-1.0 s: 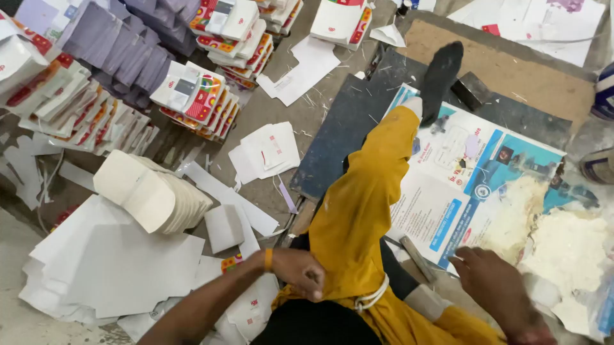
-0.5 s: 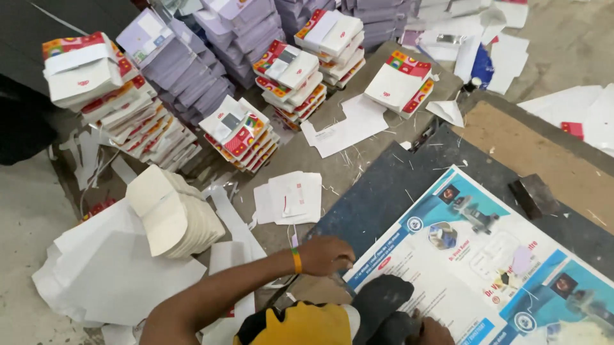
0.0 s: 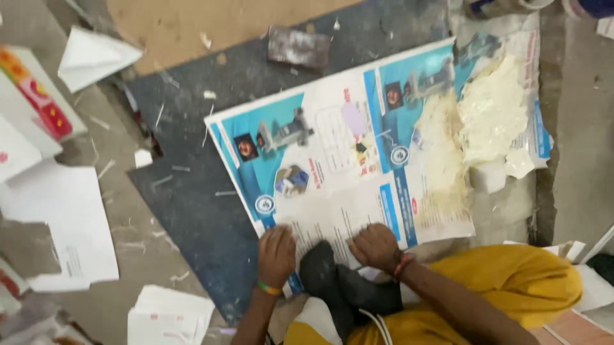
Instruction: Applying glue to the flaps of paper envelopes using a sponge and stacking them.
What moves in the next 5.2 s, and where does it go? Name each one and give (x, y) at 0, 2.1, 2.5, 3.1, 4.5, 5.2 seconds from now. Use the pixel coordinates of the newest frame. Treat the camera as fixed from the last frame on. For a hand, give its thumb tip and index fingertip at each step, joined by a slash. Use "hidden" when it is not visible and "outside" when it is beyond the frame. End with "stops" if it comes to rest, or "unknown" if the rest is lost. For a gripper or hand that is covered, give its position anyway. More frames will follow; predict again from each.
stack of white envelope blanks: hidden hidden outside (332, 272) (330, 265) (328, 265)
left hand: (295, 237)/(289, 226) (272, 300)/(267, 292) (291, 301)/(285, 286) (310, 284)/(308, 263) (282, 251)/(296, 241) (284, 257)/(298, 242)

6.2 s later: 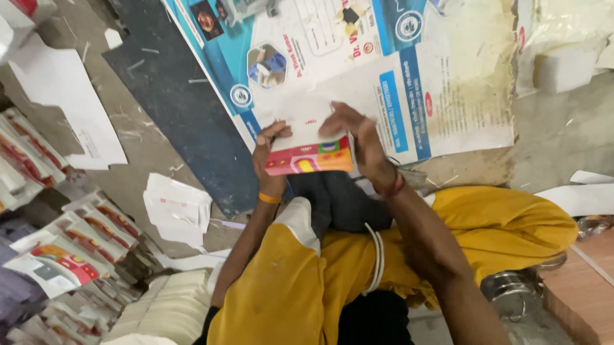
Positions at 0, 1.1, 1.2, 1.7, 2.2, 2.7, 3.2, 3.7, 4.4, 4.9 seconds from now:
stack of white envelope blanks: (309, 146) (335, 152) (332, 156) (323, 174) (345, 132) (340, 77) (361, 63) (373, 76) (361, 85) (380, 65)
left hand: (257, 138)/(283, 126) (308, 153)/(321, 143) (315, 164)/(326, 150) (315, 159)/(320, 144) (322, 143)/(323, 115) (337, 115)/(332, 90) (318, 58)/(327, 30) (354, 137)/(370, 58) (356, 125)/(372, 43) (364, 115)/(400, 30)
right hand: (343, 139)/(319, 136) (338, 144)/(342, 130) (337, 127)/(341, 111) (329, 146)/(326, 137) (363, 137)/(383, 99) (367, 102)/(351, 90) (363, 88)/(374, 79) (398, 64)/(406, 54) (390, 51)/(398, 55) (409, 54)/(418, 68)

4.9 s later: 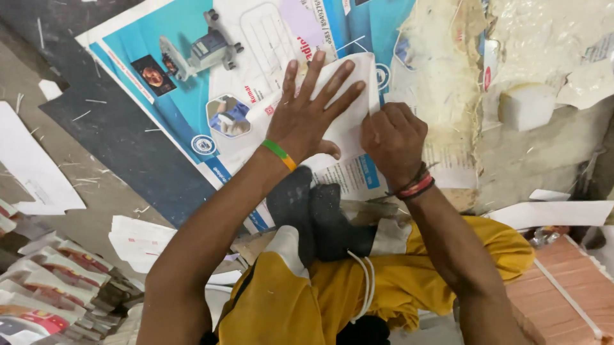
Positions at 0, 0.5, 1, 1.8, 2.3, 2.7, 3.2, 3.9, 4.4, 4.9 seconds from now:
stack of white envelope blanks: (345, 110) (372, 78) (374, 79) (383, 85) (356, 97) (354, 100) (342, 98) (323, 94) (329, 100) (336, 84)
white glue sponge: (527, 105) (527, 105) (527, 105) (504, 107) (551, 137) (448, 55) (378, 74) (339, 97) (363, 93) (390, 79)
left hand: (334, 156)/(363, 78) (335, 139)/(372, 56) (340, 143)/(374, 58) (396, 76)/(377, 13) (343, 116)/(322, 79) (351, 126)/(316, 68) (348, 126)/(284, 66) (347, 120)/(284, 61) stops
right hand: (374, 101)/(384, 115) (354, 96)/(360, 104) (510, 99)/(508, 94) (489, 114)/(516, 102) (599, 147)/(558, 117) (434, 70)/(466, 34) (367, 99)/(398, 59) (368, 105)/(338, 86) (380, 106)/(368, 84) (388, 98)/(398, 64)

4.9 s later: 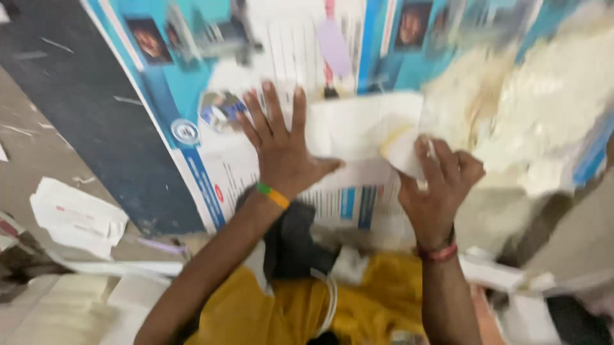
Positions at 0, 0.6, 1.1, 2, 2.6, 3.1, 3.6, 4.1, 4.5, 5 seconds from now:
stack of white envelope blanks: (350, 134) (348, 146) (355, 144) (357, 149) (352, 140) (333, 147) (343, 155) (352, 134) (371, 140) (371, 140)
small bunch of white envelope blanks: hidden hidden hidden hidden hidden hidden hidden hidden (322, 125) (249, 171)
white glue sponge: (406, 150) (394, 142) (435, 136) (494, 194) stops
left hand: (347, 168)/(302, 94) (351, 172)/(304, 102) (350, 169)/(306, 96) (348, 166)/(301, 95) (344, 171)/(297, 104) (344, 170)/(297, 103) (319, 138)/(315, 106) (315, 126)/(305, 107) (295, 123)/(288, 103) (206, 198)/(208, 161)
right hand: (396, 164)/(418, 141) (403, 161)/(415, 136) (411, 132)/(459, 125) (417, 181)/(437, 169) (430, 142)/(438, 105) (377, 148)/(373, 109) (319, 216)/(309, 197) (312, 199)/(307, 178) (350, 219)/(379, 204) (265, 203)/(287, 208)

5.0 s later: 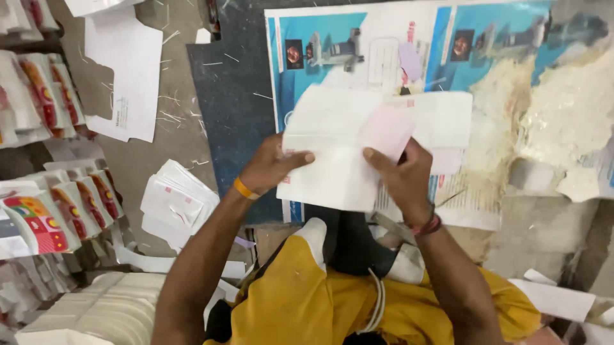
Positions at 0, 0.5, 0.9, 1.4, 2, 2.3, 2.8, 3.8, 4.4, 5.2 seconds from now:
stack of white envelope blanks: (441, 129) (441, 129) (441, 129) (426, 137) (434, 149) (439, 160) (428, 183) (381, 159) (375, 151) (364, 152)
small bunch of white envelope blanks: (341, 149) (286, 152) (225, 145) (222, 137) stops
left hand: (318, 153)/(318, 131) (251, 155)/(250, 139) (244, 131)/(233, 116) (404, 154)/(415, 137) (395, 164)/(392, 146) (388, 180)/(391, 150) (378, 173)/(390, 153) (354, 168)/(371, 158) (350, 164)/(362, 149) (352, 162)/(358, 147)
right hand: (365, 156)/(381, 161) (327, 156)/(338, 153) (416, 195)/(425, 187) (429, 181)/(435, 176) (440, 192)/(449, 202) (440, 187)/(455, 182) (453, 192)/(473, 181) (418, 162)/(436, 148) (422, 162)/(431, 136) (397, 162)/(406, 149)

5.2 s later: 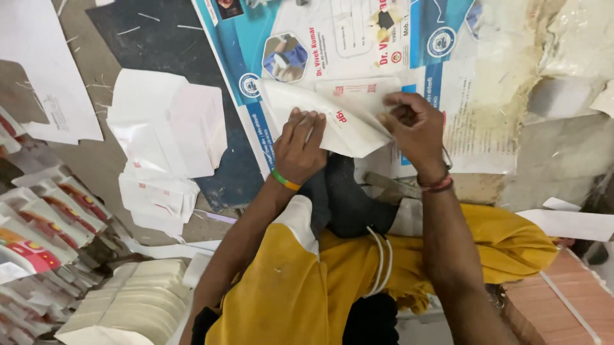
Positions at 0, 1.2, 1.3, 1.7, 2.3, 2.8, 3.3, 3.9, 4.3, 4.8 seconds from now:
stack of white envelope blanks: (336, 113) (335, 104) (330, 100) (335, 103) (332, 114) (336, 105) (331, 103) (332, 97) (330, 104) (329, 93)
left hand: (322, 130)/(324, 111) (321, 123)/(321, 102) (327, 132)/(321, 112) (327, 122)/(320, 101) (322, 136)/(322, 115) (321, 126)/(319, 110) (323, 131)/(318, 114) (321, 129)/(314, 109) stops
right hand: (379, 118)/(389, 100) (388, 90)/(382, 95) (372, 97)/(371, 102) (396, 88)/(391, 95) (391, 111)/(396, 99) (377, 112)/(393, 83) (370, 109)/(394, 78) (382, 106)/(388, 67) (371, 116)/(373, 86) (368, 99)/(384, 61)

